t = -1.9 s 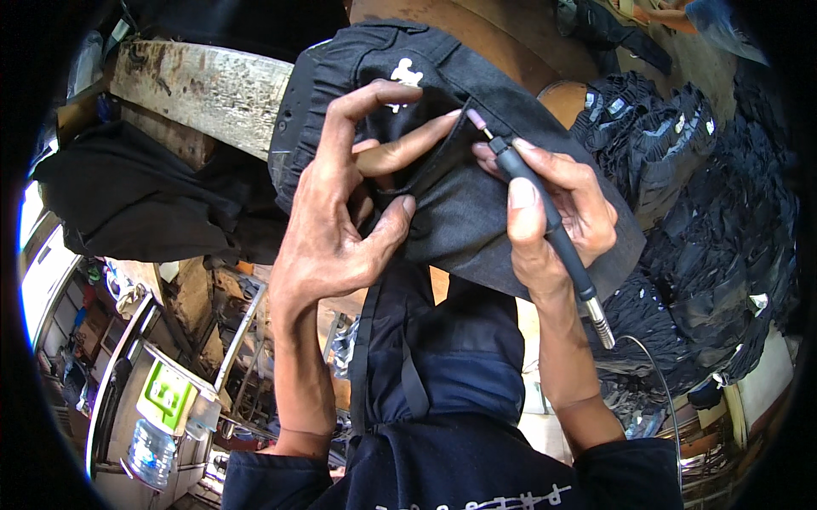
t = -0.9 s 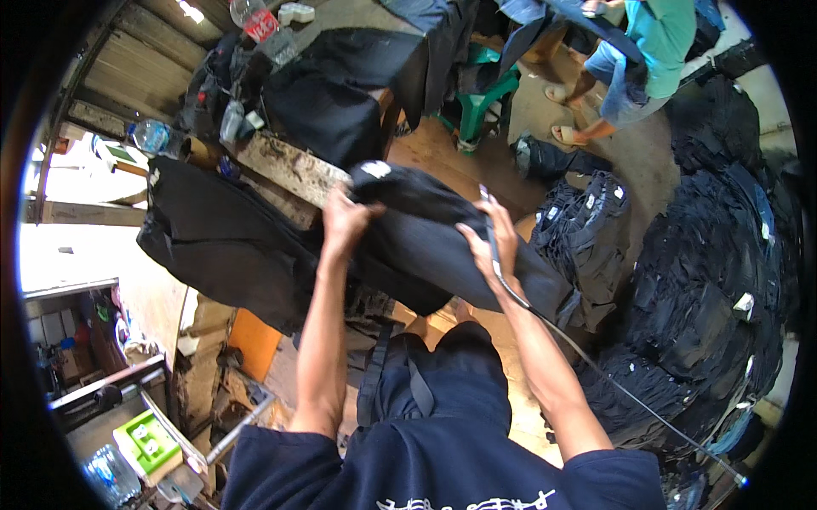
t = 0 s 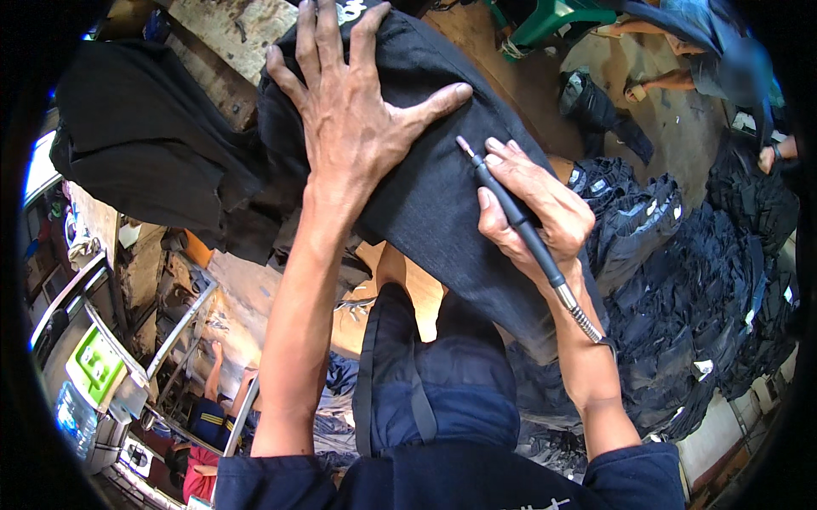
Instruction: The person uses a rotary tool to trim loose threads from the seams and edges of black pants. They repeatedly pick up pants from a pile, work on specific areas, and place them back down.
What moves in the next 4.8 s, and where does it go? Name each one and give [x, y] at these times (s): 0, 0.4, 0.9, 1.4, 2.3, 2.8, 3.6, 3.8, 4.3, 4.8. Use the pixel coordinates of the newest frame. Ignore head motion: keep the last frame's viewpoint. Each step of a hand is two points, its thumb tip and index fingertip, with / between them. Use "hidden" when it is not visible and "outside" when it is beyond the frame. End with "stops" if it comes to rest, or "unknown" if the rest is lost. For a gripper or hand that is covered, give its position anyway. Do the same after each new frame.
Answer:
black pants with white logo: [428, 172] [433, 180] [437, 184] [439, 186] [415, 178] [388, 157] [403, 177] [409, 182] [414, 195] [417, 201]
black rotary tool with pink tip: [523, 229] [527, 239] [536, 246] [545, 243] [602, 294] [572, 232] [576, 251] [562, 270] [530, 334] [521, 333]
left hand: [444, 96]/[373, 12] [447, 92]/[374, 3] [444, 91]/[370, 7] [442, 92]/[367, 30] [503, 221]/[504, 125] [355, 40]/[340, 9] [495, 262]/[422, 217] [476, 272]/[434, 229] [467, 278]/[438, 244] [468, 278]/[440, 243]
right hand: [487, 189]/[492, 159] [500, 204]/[502, 173] [511, 211]/[513, 183] [518, 200]/[522, 172] [562, 248]/[587, 238] [513, 184]/[552, 165] [513, 227]/[556, 194] [505, 247]/[546, 220] [504, 307]/[510, 292] [497, 306]/[501, 292]

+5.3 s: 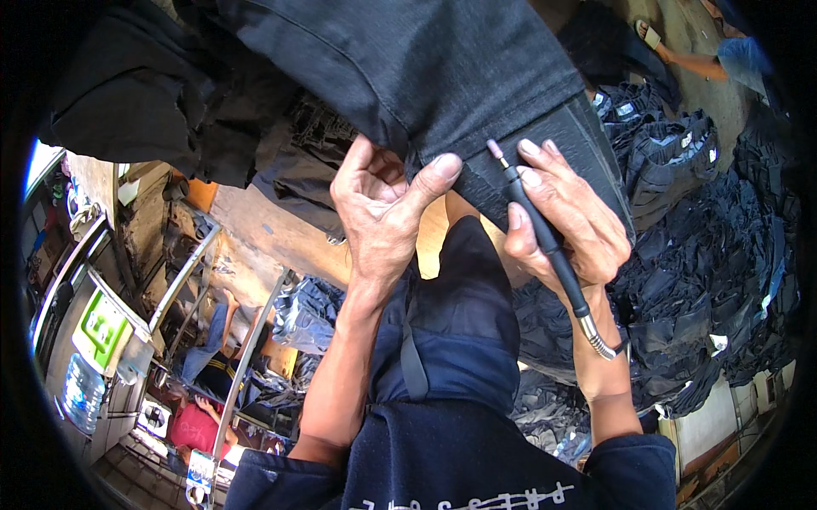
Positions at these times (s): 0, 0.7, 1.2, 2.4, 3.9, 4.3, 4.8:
black pants with white logo: [389, 64] [391, 63] [390, 65] [387, 65] [404, 46] [403, 53] [403, 60]
black rotary tool with pink tip: [546, 238] [573, 227] [557, 232] [526, 244] [615, 208] [611, 204] [600, 209]
left hand: [456, 161]/[416, 116] [454, 164]/[413, 115] [456, 167]/[416, 118] [450, 170]/[416, 124] [435, 170]/[418, 148] stops
right hand: [521, 200]/[526, 167] [550, 182]/[562, 152] [530, 195]/[540, 163] [498, 214]/[496, 180] [589, 166]/[607, 136] [586, 165]/[599, 136] [576, 174]/[583, 143]

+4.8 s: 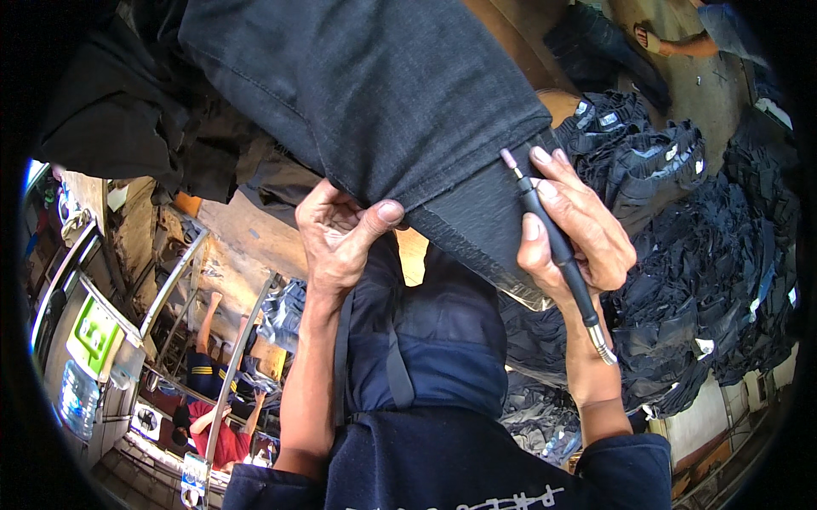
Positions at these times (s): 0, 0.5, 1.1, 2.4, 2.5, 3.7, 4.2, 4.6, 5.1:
black pants with white logo: [364, 89] [359, 93] [362, 93] [359, 104] [359, 103] [363, 89] [338, 79] [408, 96] [494, 173]
black rotary tool with pink tip: [558, 246] [538, 259] [541, 256] [559, 255] [557, 256] [573, 239] [602, 215] [615, 287] [616, 348]
left hand: [396, 205]/[379, 179] [394, 207]/[379, 178] [394, 207]/[380, 177] [396, 215]/[377, 186] [397, 215]/[376, 187] [404, 201]/[383, 189] [386, 160]/[359, 178] [253, 43]/[196, 27] [305, 118]/[268, 100]
right hand: [535, 208]/[543, 178] [513, 225]/[511, 195] [518, 225]/[518, 193] [541, 219]/[549, 186] [540, 221]/[547, 188] [562, 199]/[576, 164] [576, 156]/[599, 141] [622, 254]/[636, 256] [642, 327]/[646, 321]

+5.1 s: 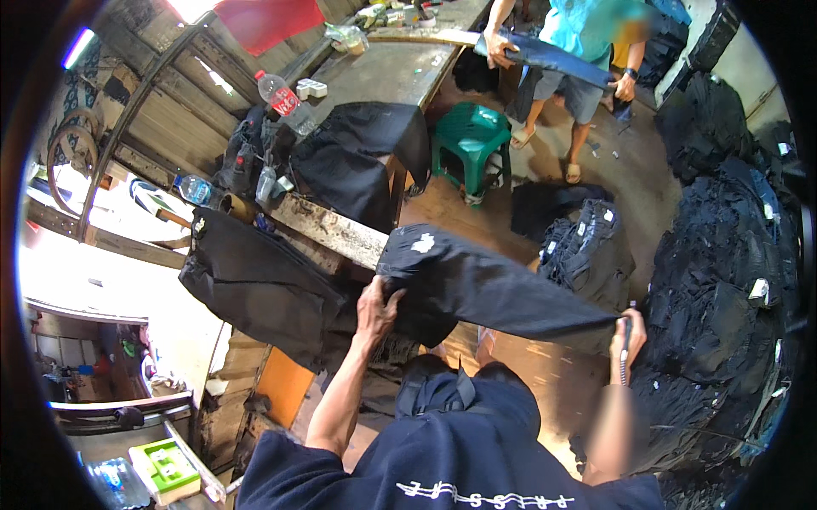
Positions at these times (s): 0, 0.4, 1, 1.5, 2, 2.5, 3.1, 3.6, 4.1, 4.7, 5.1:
black pants with white logo: [472, 287] [539, 260] [435, 277] [430, 272] [416, 261] [405, 262] [403, 262] [404, 261] [404, 259] stops
black rotary tool with pink tip: [625, 344] [650, 243] [499, 298] [502, 280] [425, 285] [420, 288] [417, 284] [417, 281] [418, 277] stops
left hand: [405, 290]/[391, 285] [492, 252]/[483, 255] [402, 254]/[382, 244] [411, 284]/[388, 269] [399, 286]/[376, 273] stops
right hand: [626, 317]/[629, 313] [637, 220]/[645, 214] [475, 289]/[472, 282] [487, 264]/[491, 255] [409, 283]/[401, 271] [407, 287]/[401, 278] [408, 283]/[401, 273] [409, 280]/[401, 269] [411, 276]/[403, 264] stops

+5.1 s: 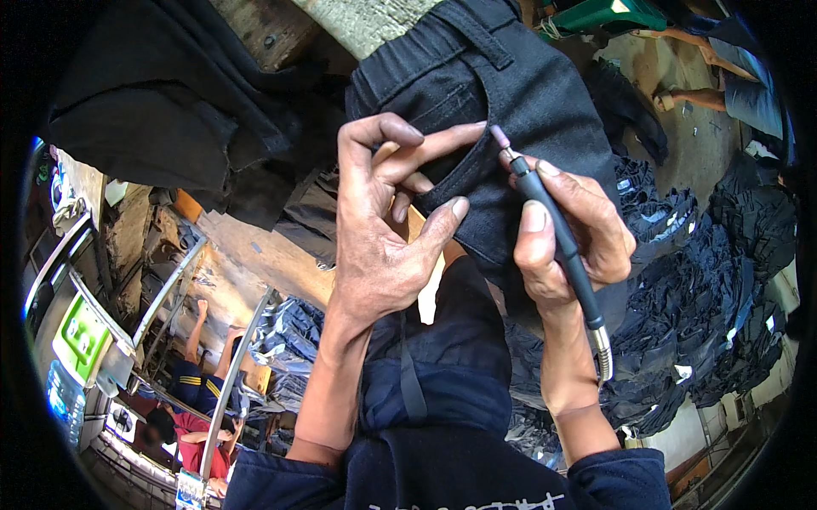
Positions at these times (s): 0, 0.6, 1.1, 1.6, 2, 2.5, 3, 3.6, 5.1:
black pants with white logo: [517, 127] [510, 147] [511, 152] [525, 193] [528, 190] [476, 151] [493, 196] [516, 210] [523, 223]
black rotary tool with pink tip: [562, 238] [549, 255] [543, 263] [615, 316] [565, 308] [608, 271] [609, 308] [574, 351] [594, 337]
left hand: [473, 205]/[407, 136] [470, 205]/[396, 139] [464, 200]/[395, 141] [499, 220]/[453, 127] [442, 121]/[418, 49] [495, 92]/[508, 22] [558, 286]/[475, 220] [532, 290]/[486, 228] [534, 294]/[484, 227]
right hand: [521, 204]/[544, 166] [524, 217]/[526, 184] [509, 227]/[509, 192] [602, 283]/[618, 251] [546, 283]/[568, 266] [598, 247]/[610, 220] [595, 283]/[609, 266] [559, 328]/[568, 320] [585, 314]/[600, 302]

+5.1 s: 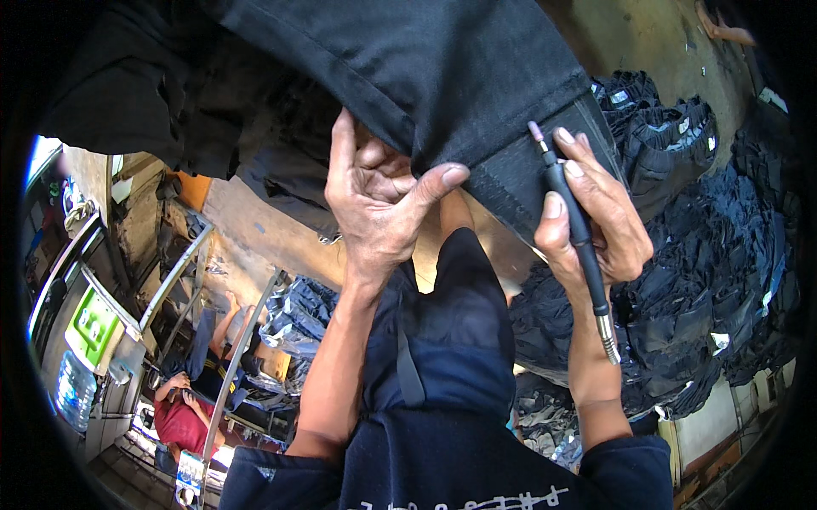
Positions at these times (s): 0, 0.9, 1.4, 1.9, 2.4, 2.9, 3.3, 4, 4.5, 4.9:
black rotary tool with pink tip: [577, 229] [547, 250] [539, 254] [567, 237] [564, 239] [579, 228] [594, 217] [604, 213] [580, 223] [567, 231]
left hand: [458, 164]/[368, 88] [459, 167]/[367, 84] [454, 168]/[388, 110] [439, 171]/[412, 162] [431, 158]/[416, 141] stops
right hand: [553, 193]/[568, 161] [517, 216]/[519, 185] [497, 230]/[510, 191] [543, 199]/[554, 167] [534, 203]/[540, 171] [559, 189]/[567, 158] [573, 178]/[586, 149] [581, 172]/[594, 143] [563, 192]/[568, 159] [541, 200]/[544, 170]

